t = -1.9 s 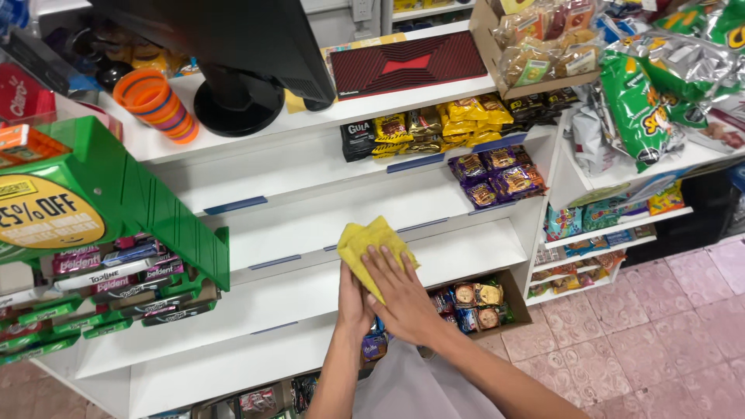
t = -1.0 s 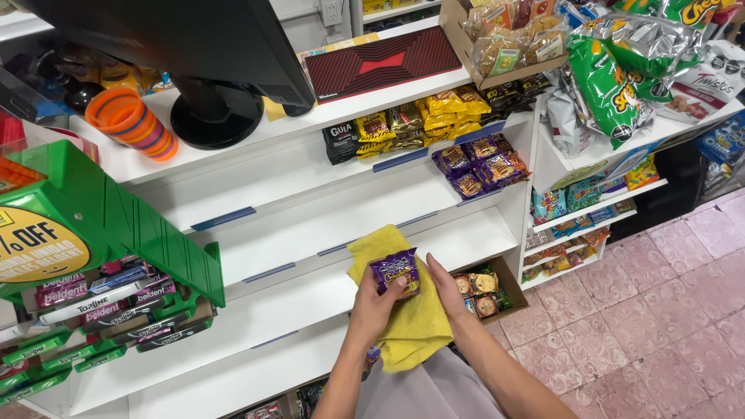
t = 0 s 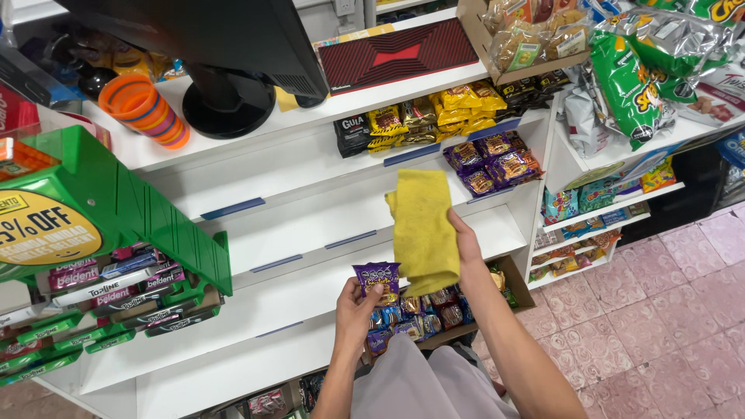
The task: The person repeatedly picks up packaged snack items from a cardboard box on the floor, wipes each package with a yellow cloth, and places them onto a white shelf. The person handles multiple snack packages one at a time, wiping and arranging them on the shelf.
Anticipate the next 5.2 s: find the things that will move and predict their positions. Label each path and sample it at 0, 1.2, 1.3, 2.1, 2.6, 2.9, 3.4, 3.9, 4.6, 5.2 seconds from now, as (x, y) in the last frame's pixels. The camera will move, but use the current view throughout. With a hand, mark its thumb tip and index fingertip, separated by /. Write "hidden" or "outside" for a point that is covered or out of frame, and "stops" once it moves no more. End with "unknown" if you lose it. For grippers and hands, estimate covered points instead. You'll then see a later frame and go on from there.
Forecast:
yellow cloth: (424, 230) (373, 212) stops
dark purple snack packet: (377, 282) (471, 187) (481, 181) stops
dark purple snack packet: hidden hidden hidden hidden hidden hidden (413, 299) (413, 299) (430, 294) (407, 298)
left hand: (381, 292)/(374, 291) (465, 199)/(452, 205) (474, 193)/(460, 200) (472, 188)/(460, 191) (453, 204)/(453, 209) (426, 262)/(433, 266) (414, 331)/(422, 339) (411, 363)/(419, 372) (416, 331)/(420, 337) (417, 301)/(404, 290)
right hand: (448, 215)/(419, 216) (536, 306)/(524, 308) (548, 309)/(535, 312) (557, 286)/(547, 293) (545, 288)/(534, 294) (534, 291)/(525, 300) (459, 314)/(454, 318) (423, 319)/(421, 314) (447, 304)/(456, 309) (435, 261)/(431, 266)

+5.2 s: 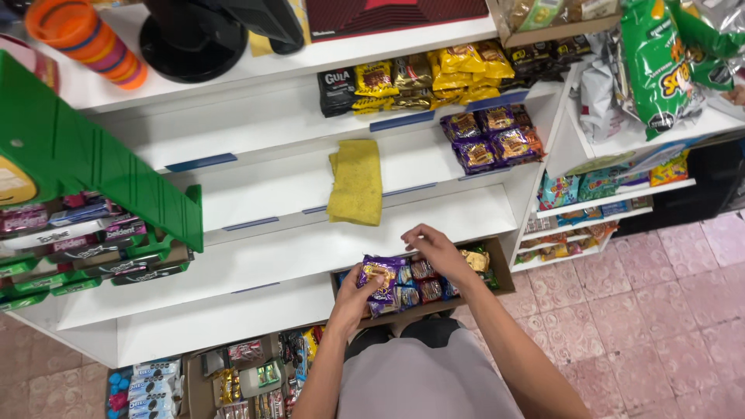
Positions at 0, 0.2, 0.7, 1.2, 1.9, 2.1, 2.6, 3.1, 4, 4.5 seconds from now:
yellow cloth: (355, 182) (355, 182) (378, 189) (376, 226) (401, 277) (403, 295) (460, 253) (404, 275) (363, 187) (354, 184)
dark purple snack packet: (378, 277) (358, 287) (331, 279) (356, 261) (398, 229) (400, 235) (381, 240) (401, 253) (343, 280) (384, 238)
left hand: (387, 282)/(377, 268) (362, 293)/(357, 280) (321, 288)/(320, 276) (332, 231)/(366, 224) (400, 251)/(384, 227) (416, 271)/(391, 230) (372, 244)/(368, 232) (381, 242)/(377, 225) (331, 284)/(330, 288) (383, 248)/(374, 240)
right hand: (410, 243)/(406, 247) (387, 206)/(393, 203) (385, 208)/(382, 204) (368, 287)/(363, 251) (420, 250)/(410, 230) (418, 266)/(403, 248) (486, 256)/(478, 236) (428, 260)/(400, 249) (381, 183)/(373, 173) (493, 197)/(473, 198)

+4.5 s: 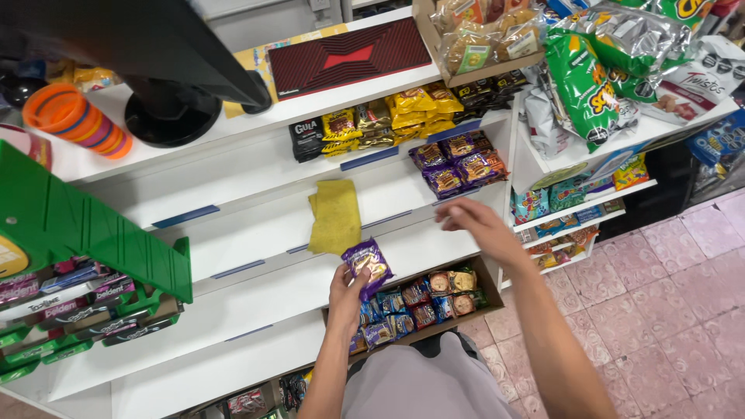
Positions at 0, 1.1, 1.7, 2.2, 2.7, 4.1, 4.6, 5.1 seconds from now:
dark purple snack packet: (368, 267) (441, 176) (438, 176) (442, 178) (448, 181) stops
left hand: (367, 276)/(359, 269) (432, 182)/(418, 187) (436, 192)/(423, 190) (439, 193)/(425, 195) (450, 205)/(426, 195) (457, 209)/(429, 196) (458, 273)/(453, 272) (462, 288)/(462, 288)
right hand: (457, 217)/(440, 219) outside unknown

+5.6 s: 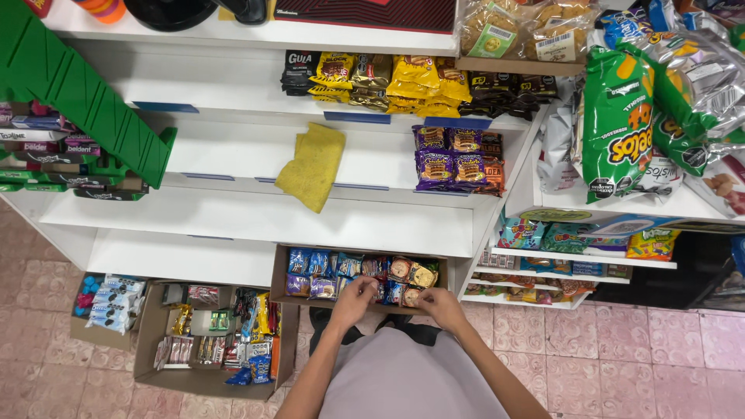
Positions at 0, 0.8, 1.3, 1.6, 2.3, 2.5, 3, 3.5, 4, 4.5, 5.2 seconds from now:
lilac and cream Milka packet: (322, 286) (322, 286) (322, 286) (322, 286) (328, 290) (326, 286) (325, 286) (318, 272) (315, 254) (286, 233) (245, 226)
left hand: (375, 291)/(379, 290) (290, 296)/(298, 296) (275, 307)/(283, 308) (269, 312)/(278, 312) (264, 340)/(273, 341) (265, 333)/(274, 334) (270, 294)/(276, 281) (299, 264)/(307, 261) (292, 256)/(295, 254) (263, 234)/(267, 236) (242, 233)/(251, 224)
right hand: (415, 307)/(417, 308) (352, 323)/(352, 325) (332, 338)/(335, 337) (337, 307)/(344, 307) (325, 295)/(347, 297) (322, 292)/(342, 293) (325, 296)/(337, 291) (322, 282)/(329, 267) (339, 255)/(343, 254) (313, 231)/(316, 233) (270, 222)/(275, 221)

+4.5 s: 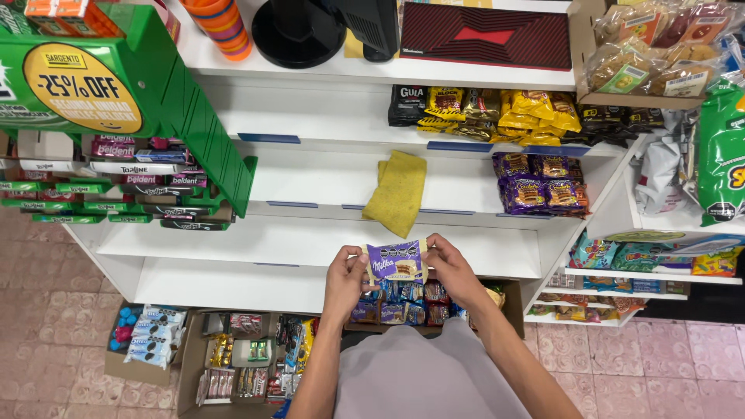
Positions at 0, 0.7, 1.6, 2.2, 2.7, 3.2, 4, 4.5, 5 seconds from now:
yellow cloth: (397, 192) (397, 192) (395, 200) (412, 240) (477, 273) (527, 269) (466, 240) (371, 201) (377, 192)
lilac and cream Milka packet: (396, 262) (347, 254) (336, 250) (394, 251) (448, 252) (504, 273) (418, 263) (349, 278) (353, 260)
left hand: (365, 263)/(368, 264) (344, 262)/(346, 253) (330, 253)/(338, 251) (387, 240)/(408, 243) (438, 248)/(441, 249) (500, 279)/(478, 251) (406, 268)/(402, 266) (339, 283)/(334, 282) (345, 259)/(345, 257)
right hand: (423, 259)/(425, 261) (375, 251)/(378, 250) (406, 221)/(409, 203) (397, 293)/(401, 250) (498, 281)/(476, 269) (559, 266)/(511, 261) (492, 238)/(471, 238) (376, 190)/(375, 193) (385, 230)/(375, 235)

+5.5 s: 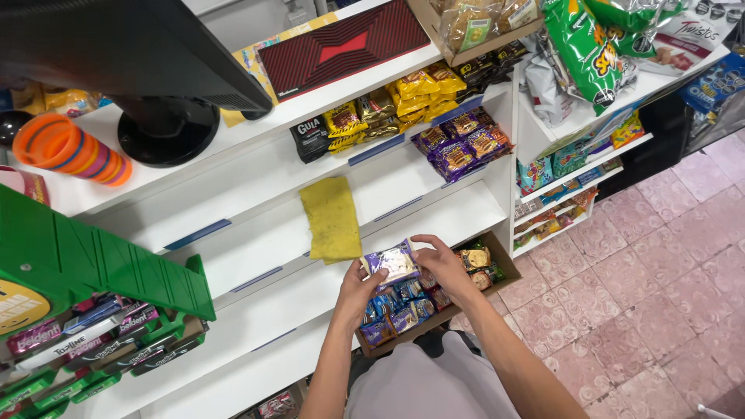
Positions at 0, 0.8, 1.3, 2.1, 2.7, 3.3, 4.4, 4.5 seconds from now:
lilac and cream Milka packet: (390, 264) (418, 180) (420, 179) (422, 180) stops
left hand: (388, 275)/(380, 264) (416, 186)/(408, 190) (416, 183)/(395, 182) (414, 203)/(408, 183) (426, 198)/(413, 189) (402, 207)/(400, 204) (374, 364)/(380, 363) (372, 372)/(378, 371)
right hand: (414, 263)/(412, 247) (512, 292)/(507, 299) (522, 287)/(516, 293) (512, 282)/(509, 290) (511, 281)/(509, 289) (507, 287)/(505, 295) (412, 317)/(417, 312) (406, 318)/(415, 310)

